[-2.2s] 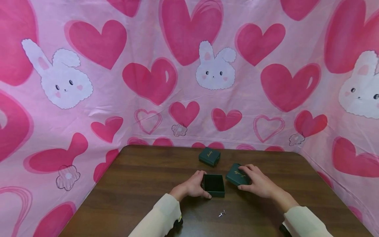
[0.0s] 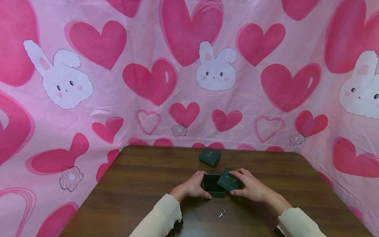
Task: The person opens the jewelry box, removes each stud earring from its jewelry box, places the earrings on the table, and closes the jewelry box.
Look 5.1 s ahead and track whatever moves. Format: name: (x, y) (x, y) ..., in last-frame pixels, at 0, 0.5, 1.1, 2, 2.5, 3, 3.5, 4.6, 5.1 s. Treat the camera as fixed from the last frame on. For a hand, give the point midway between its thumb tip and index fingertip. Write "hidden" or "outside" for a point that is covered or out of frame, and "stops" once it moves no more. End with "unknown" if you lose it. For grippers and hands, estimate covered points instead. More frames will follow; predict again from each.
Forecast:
green jewelry box lid: (230, 180) (227, 181) (222, 181) (219, 181) (216, 182) (215, 182) (215, 183) stops
green jewelry box base: (214, 186) (214, 186) (214, 186) (213, 189) (213, 193) stops
right hand: (230, 184) (227, 184) (223, 185) (219, 185) (216, 185) (216, 185) (216, 188) stops

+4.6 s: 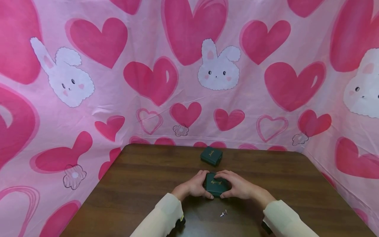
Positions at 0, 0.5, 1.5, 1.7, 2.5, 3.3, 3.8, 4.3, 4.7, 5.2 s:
green jewelry box lid: (217, 184) (217, 184) (216, 181) (217, 181) (225, 175) (244, 158) (250, 159) (252, 163) stops
green jewelry box base: (216, 195) (216, 194) (216, 193) (216, 193) (224, 186) (241, 165) hidden hidden hidden hidden
left hand: (212, 187) (212, 187) (211, 184) (212, 184) (214, 184) (213, 169) (216, 161) (216, 162) (216, 162) (213, 158)
right hand: (217, 188) (217, 189) (219, 183) (220, 184) (229, 178) (249, 161) (256, 163) (257, 167) stops

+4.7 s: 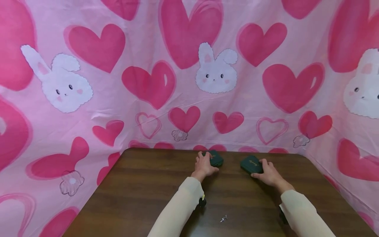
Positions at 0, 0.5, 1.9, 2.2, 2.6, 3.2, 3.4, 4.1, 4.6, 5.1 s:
green jewelry box lid: (214, 158) (214, 158) (209, 160) (207, 160) (205, 162) (205, 165) (206, 166) (209, 173) (212, 178) (212, 183)
green jewelry box base: (216, 165) (216, 165) (211, 168) (209, 169) (207, 170) (208, 173) (209, 174) (211, 183) (213, 188) (213, 192)
left hand: (215, 164) (212, 161) (207, 162) (205, 163) (203, 165) (203, 167) (204, 168) (207, 176) (210, 181) (211, 186)
right hand: (258, 169) (258, 169) (257, 170) (257, 173) (256, 174) (244, 175) (239, 174) (222, 177) (215, 183) (215, 187)

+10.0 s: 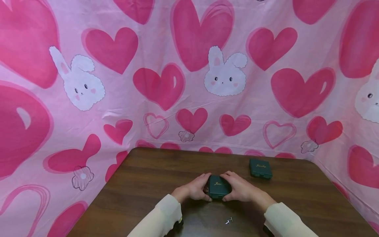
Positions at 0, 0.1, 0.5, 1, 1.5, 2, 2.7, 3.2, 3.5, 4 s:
green jewelry box lid: (220, 186) (220, 186) (220, 185) (220, 185) (221, 184) (222, 184) (231, 183) (236, 183) (241, 183) (246, 185)
green jewelry box base: (217, 197) (217, 197) (217, 196) (217, 196) (217, 196) (218, 196) (218, 190) (220, 190) stops
right hand: (221, 190) (221, 189) (221, 189) (221, 189) (221, 188) (223, 187) (232, 187) (238, 187) (243, 187) (248, 191)

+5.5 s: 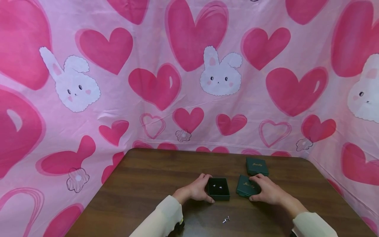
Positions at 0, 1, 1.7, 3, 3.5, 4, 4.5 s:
right hand: (250, 192) (246, 191) (238, 190) (223, 191) stops

